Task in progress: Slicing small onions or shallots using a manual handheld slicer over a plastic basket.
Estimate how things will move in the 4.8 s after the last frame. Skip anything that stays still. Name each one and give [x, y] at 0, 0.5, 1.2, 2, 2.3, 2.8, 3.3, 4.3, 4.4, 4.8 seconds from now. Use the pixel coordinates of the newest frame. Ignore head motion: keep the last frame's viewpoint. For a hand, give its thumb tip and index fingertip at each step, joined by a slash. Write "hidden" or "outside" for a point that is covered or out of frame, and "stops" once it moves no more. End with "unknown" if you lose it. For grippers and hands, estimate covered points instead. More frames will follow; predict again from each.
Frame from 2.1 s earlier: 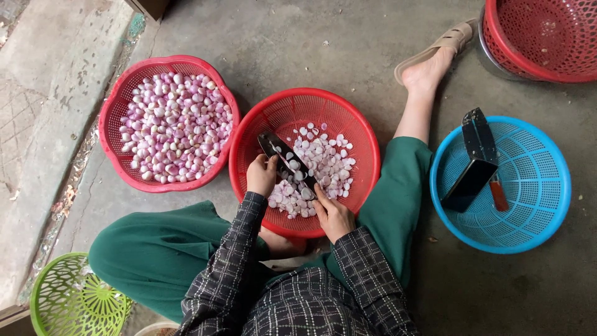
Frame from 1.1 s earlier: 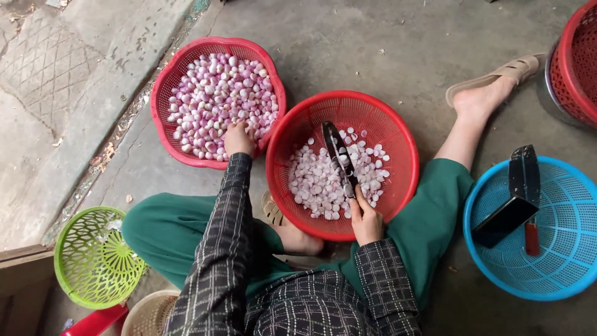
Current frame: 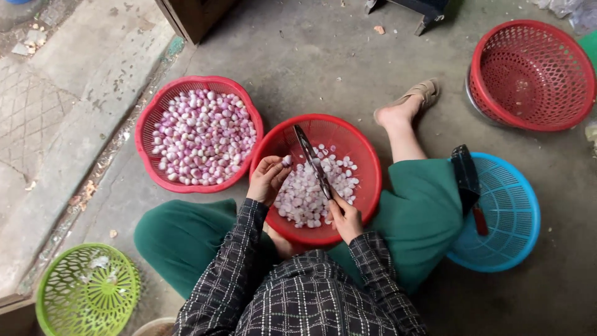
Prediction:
black handheld slicer: [314, 163] [327, 161] [324, 155] [316, 154] [322, 149] [319, 153] stops
peeled shallot: [286, 161] [311, 160] [315, 160] [304, 161] [318, 161] [307, 162] [308, 160] hidden hidden hidden
left hand: [280, 165]/[278, 158] [311, 164]/[305, 152] [314, 160]/[309, 156] [310, 157]/[306, 153] [316, 160]/[313, 157] [306, 157]/[303, 156] [306, 150]/[306, 155] [306, 161]/[297, 160] [306, 160]/[298, 160] [307, 159]/[299, 152]
right hand: [331, 203]/[331, 191] [344, 197]/[343, 188] [340, 187]/[338, 182] [337, 186]/[336, 178] [339, 182]/[338, 173] [337, 186]/[337, 177] stops

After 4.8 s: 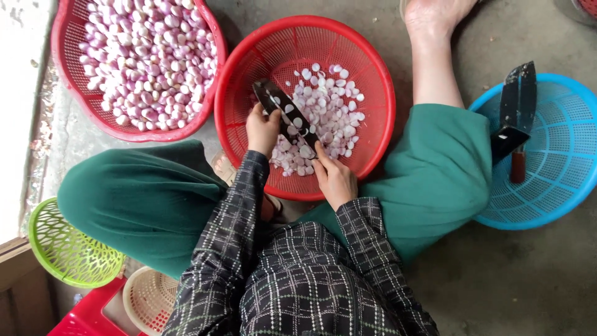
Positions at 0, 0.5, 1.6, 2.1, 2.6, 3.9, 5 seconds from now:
black handheld slicer: [288, 116] [308, 108] [305, 105] [293, 117] [297, 110] [314, 110] [311, 107]
left hand: [280, 112]/[270, 101] [210, 80]/[211, 75] [273, 105]/[273, 96] [271, 110]/[271, 107] [283, 108]/[282, 109] [275, 108]/[280, 97] [142, 65]/[141, 61]
right hand: [314, 163]/[315, 143] [323, 157]/[327, 140] [325, 158]/[320, 147] [321, 166]/[320, 148] [322, 160]/[322, 145] [329, 161]/[333, 144] [328, 155]/[329, 142]

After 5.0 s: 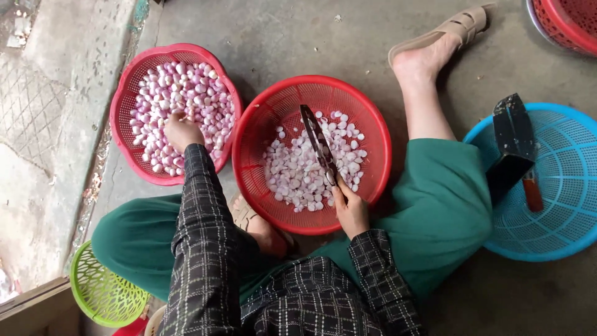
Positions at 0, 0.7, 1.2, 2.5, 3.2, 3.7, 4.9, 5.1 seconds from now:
black handheld slicer: [319, 146] [315, 149] [301, 148] [301, 154] [321, 145] [311, 146] [304, 147] [304, 147]
peeled shallot: hidden hidden hidden hidden hidden [236, 110] [280, 140] [281, 141]
left hand: [186, 118]/[186, 115] [238, 106]/[236, 104] [290, 151]/[289, 149] [290, 145]/[287, 140] [228, 114]/[228, 109] [236, 111]/[235, 108] [287, 138]/[280, 134] [290, 140]/[284, 131]
right hand: [336, 188]/[337, 176] [333, 191]/[336, 178] [326, 196]/[327, 178] [326, 197]/[327, 179] [335, 190]/[339, 176] [331, 193]/[334, 176] [326, 193]/[327, 175] [326, 195]/[327, 176]

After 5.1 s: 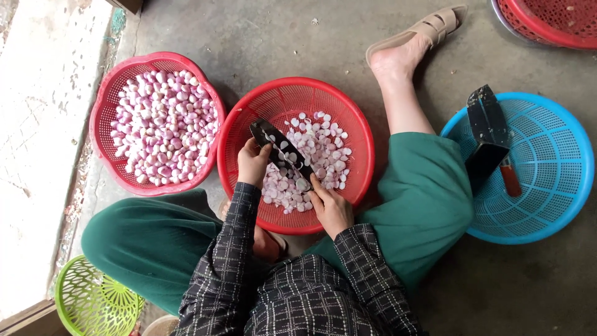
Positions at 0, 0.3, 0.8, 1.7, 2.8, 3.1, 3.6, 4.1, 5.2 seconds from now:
black handheld slicer: [284, 150] [281, 154] [297, 145] [285, 147] [282, 149] [279, 152] [285, 148] [283, 153] [303, 147]
peeled shallot: hidden hidden hidden [262, 139] [269, 154] [266, 155] hidden hidden hidden
left hand: [271, 144]/[265, 137] [269, 146]/[260, 136] [266, 156]/[262, 136] [255, 139]/[258, 132] [267, 150]/[267, 147] [266, 147]/[266, 146] [271, 145]/[271, 146] [271, 145]/[264, 150] [196, 139]/[197, 140]
right hand: [309, 195]/[309, 176] [308, 196]/[308, 178] [318, 191]/[320, 176] [309, 191]/[310, 176] [308, 194]/[308, 176] [307, 196]/[307, 179] [311, 192]/[311, 174] [309, 195]/[309, 176] [322, 189]/[326, 175]

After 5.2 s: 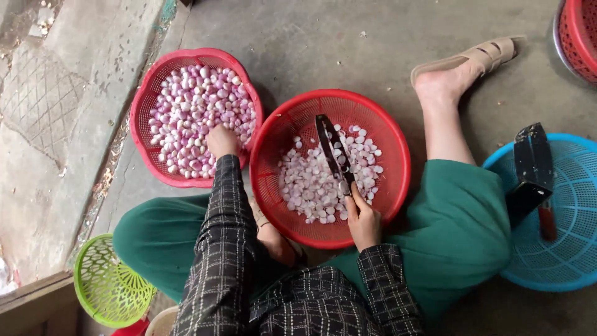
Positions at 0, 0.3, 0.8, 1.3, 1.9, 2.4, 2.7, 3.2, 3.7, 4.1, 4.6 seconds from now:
black handheld slicer: [335, 155] [332, 155] [324, 151] [317, 150] [319, 150] [316, 156] [321, 151] [312, 159] [307, 161] [314, 158] [314, 160]
peeled shallot: hidden hidden [276, 127] [310, 163] [313, 162] [304, 160] [314, 164] [300, 159] hidden hidden hidden
left hand: [226, 132]/[226, 132] [225, 131]/[225, 132] [276, 126]/[273, 119] [306, 162]/[304, 158] [311, 161]/[309, 158] [302, 156]/[301, 154] [310, 165]/[310, 160] [298, 155]/[298, 152] [292, 153]/[293, 150] [300, 150]/[299, 149] [302, 152]/[295, 150]
right hand: [348, 200]/[354, 186] [345, 198]/[350, 184] [341, 199]/[344, 184] [338, 199]/[339, 183] [338, 197]/[339, 183] [335, 201]/[337, 187] [340, 198]/[341, 183] [335, 205]/[335, 189] [331, 208]/[331, 192] [336, 203]/[337, 185] [334, 204]/[336, 186]

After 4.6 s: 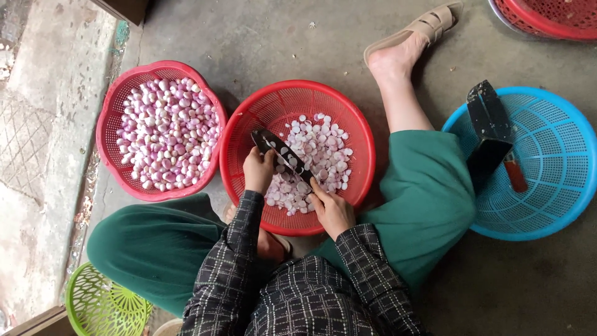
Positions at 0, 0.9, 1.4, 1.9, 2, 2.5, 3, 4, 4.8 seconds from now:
black handheld slicer: [285, 158] [298, 156] [291, 157] [278, 154] [280, 152] [280, 157] [286, 153] [284, 160] [294, 157]
left hand: [275, 152]/[268, 151] [213, 150]/[204, 150] [211, 150]/[204, 152] [266, 152]/[266, 147] [268, 152]/[268, 150] [269, 152]/[268, 150] [262, 145]/[272, 151] [275, 149]/[266, 143] [213, 151]/[214, 149]

